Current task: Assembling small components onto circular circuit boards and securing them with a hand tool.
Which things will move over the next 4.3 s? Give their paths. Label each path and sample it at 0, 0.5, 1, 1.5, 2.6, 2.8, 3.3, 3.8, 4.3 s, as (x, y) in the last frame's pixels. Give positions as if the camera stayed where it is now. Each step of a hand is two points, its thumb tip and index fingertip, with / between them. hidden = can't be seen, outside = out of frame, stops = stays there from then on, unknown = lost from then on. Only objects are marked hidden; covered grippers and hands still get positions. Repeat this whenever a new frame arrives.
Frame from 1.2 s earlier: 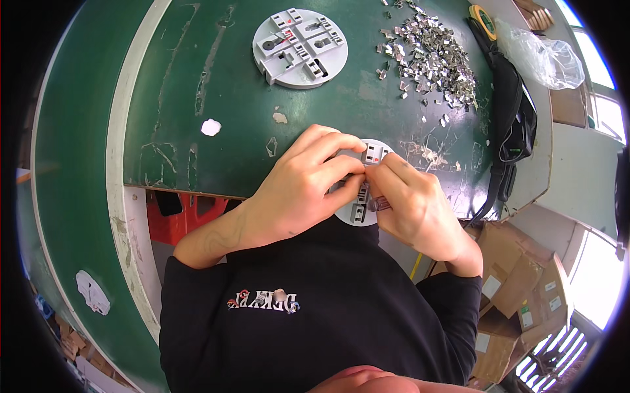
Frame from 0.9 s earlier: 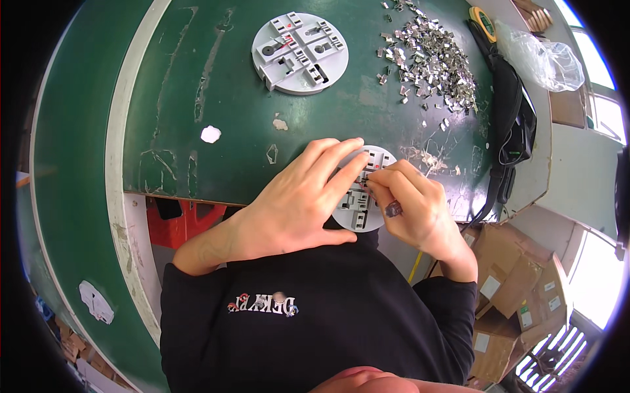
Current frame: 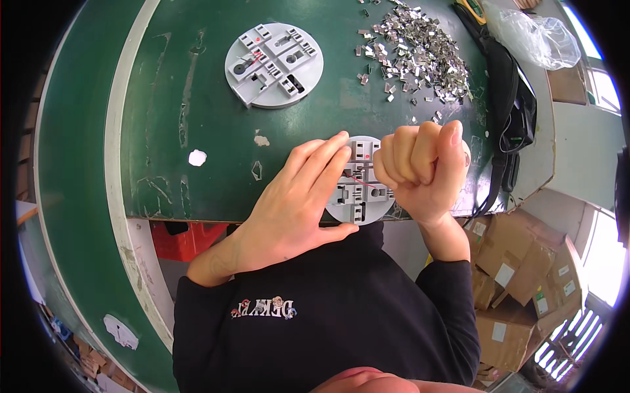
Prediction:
round gray plastic board with red wire: (354, 184) (355, 179) (354, 168) stops
screwdriver with translucent purple handle: (465, 159) (517, 161) (434, 120) (432, 185) (394, 185) (386, 183) (382, 186) (480, 178) (448, 209)
small metal clip: hidden hidden (396, 100) (382, 159) (357, 165) (353, 163) (351, 161) hidden hidden
right hand: (448, 116)/(423, 183) (461, 121)/(454, 134) (404, 117)/(395, 107) (388, 172)/(384, 163) (380, 170)/(373, 166) (378, 169)/(368, 165) (378, 175)/(367, 169) (421, 157)/(422, 194) (421, 167)/(400, 206)

